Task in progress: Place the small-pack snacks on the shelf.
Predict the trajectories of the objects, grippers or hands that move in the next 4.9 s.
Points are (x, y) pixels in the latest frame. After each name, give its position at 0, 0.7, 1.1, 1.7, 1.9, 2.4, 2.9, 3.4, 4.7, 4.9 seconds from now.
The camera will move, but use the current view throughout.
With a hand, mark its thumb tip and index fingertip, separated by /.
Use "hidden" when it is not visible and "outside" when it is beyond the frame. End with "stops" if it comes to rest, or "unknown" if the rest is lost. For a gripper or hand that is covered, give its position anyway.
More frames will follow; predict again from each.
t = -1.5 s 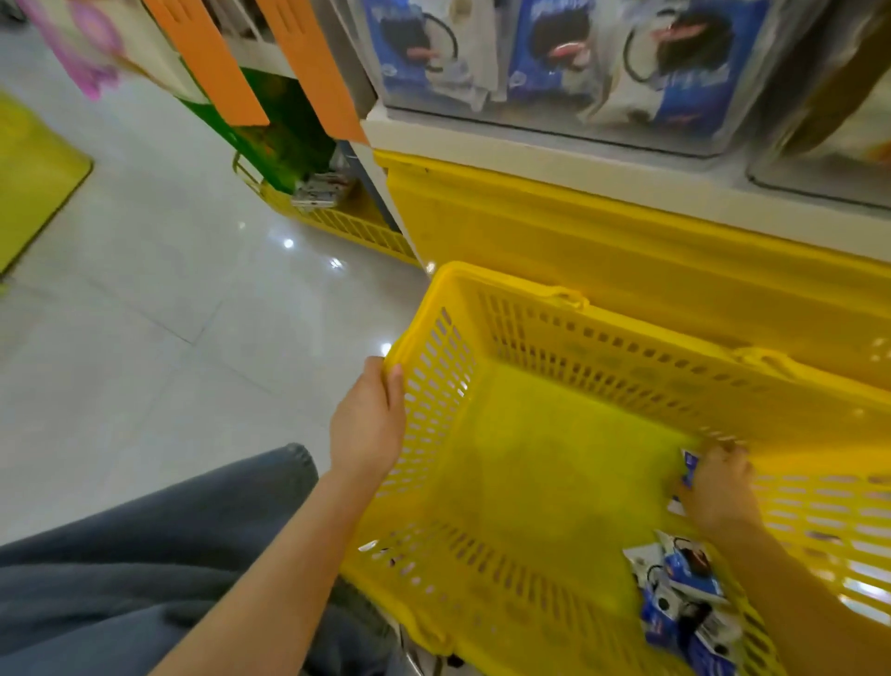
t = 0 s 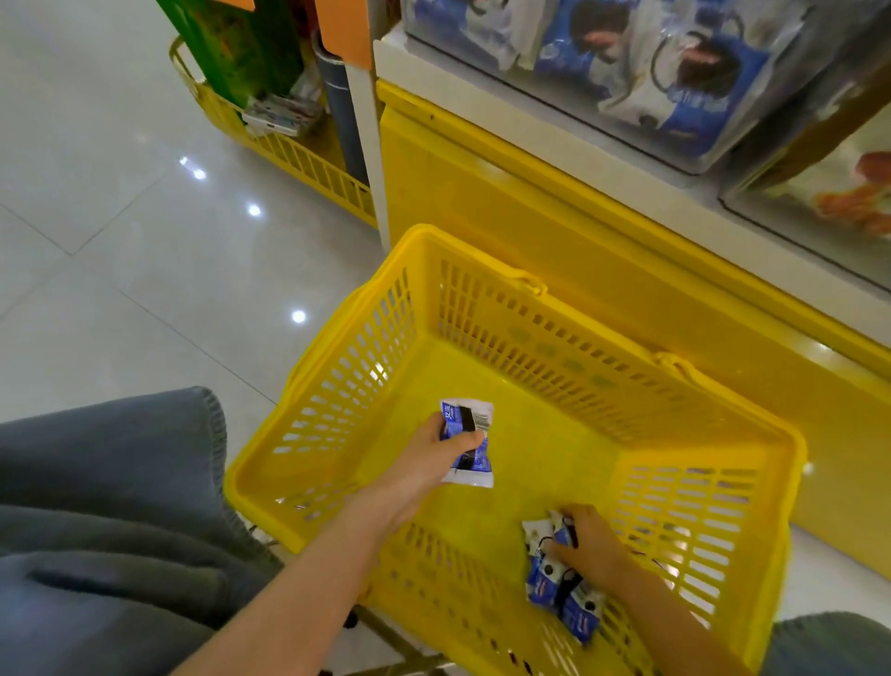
small blue-white Oreo packet: (468, 442) (461, 462) (437, 452) (460, 424) (469, 434) (470, 427) (459, 423) (445, 426) (404, 219) outside
small blue-white Oreo packet: (551, 541) (519, 540) (516, 525) (486, 478) (510, 497) (509, 484) (500, 476) (487, 477) (508, 306) (518, 28)
small blue-white Oreo packets with dark stripe: (565, 597) (565, 597) (565, 597) (565, 597) (565, 597) (565, 597) (537, 572) (527, 551) (625, 320) outside
left hand: (482, 431)/(479, 417) (476, 453)/(473, 436) (452, 450)/(440, 433) (475, 410)/(477, 410) (505, 430)/(514, 437) (504, 467)/(498, 454) (493, 456)/(491, 437) (483, 455)/(477, 424) (486, 276)/(486, 246) outside
right hand: (541, 537)/(559, 498) (502, 552)/(529, 511) (505, 523)/(525, 510) (505, 438)/(491, 421) (498, 442)/(495, 432) (554, 527)/(559, 495) (517, 536)/(549, 485) (502, 566)/(551, 521) (615, 328)/(614, 294) outside

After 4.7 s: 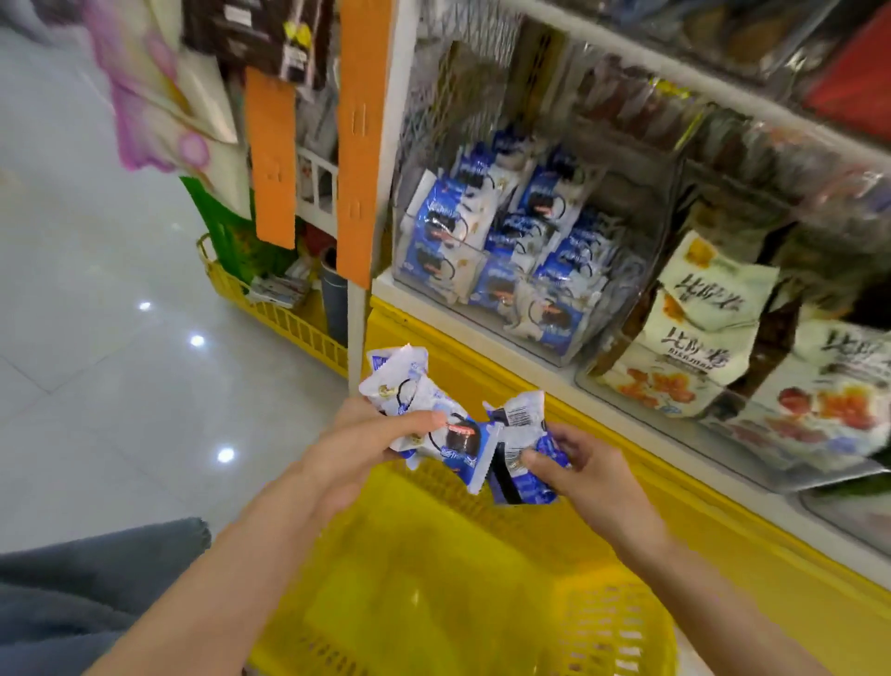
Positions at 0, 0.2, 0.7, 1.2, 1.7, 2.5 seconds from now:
small blue-white Oreo packet: (395, 389) (383, 267) (387, 224) (408, 213) (434, 185) (520, 239)
small blue-white Oreo packet: (457, 442) (460, 326) (457, 278) (466, 261) (520, 236) (548, 254)
small blue-white Oreo packets with dark stripe: (523, 450) (562, 298) (541, 211) (544, 193) stops
left hand: (444, 423)/(443, 405) (443, 310)/(446, 295) (439, 255)/(437, 234) (454, 221)/(443, 199) (459, 172)/(441, 153) (526, 250)/(535, 231)
right hand: (521, 455)/(518, 434) (557, 309)/(564, 280) (535, 200)/(555, 183) (453, 231)/(452, 224) (520, 232)/(537, 217) (574, 224)/(550, 209)

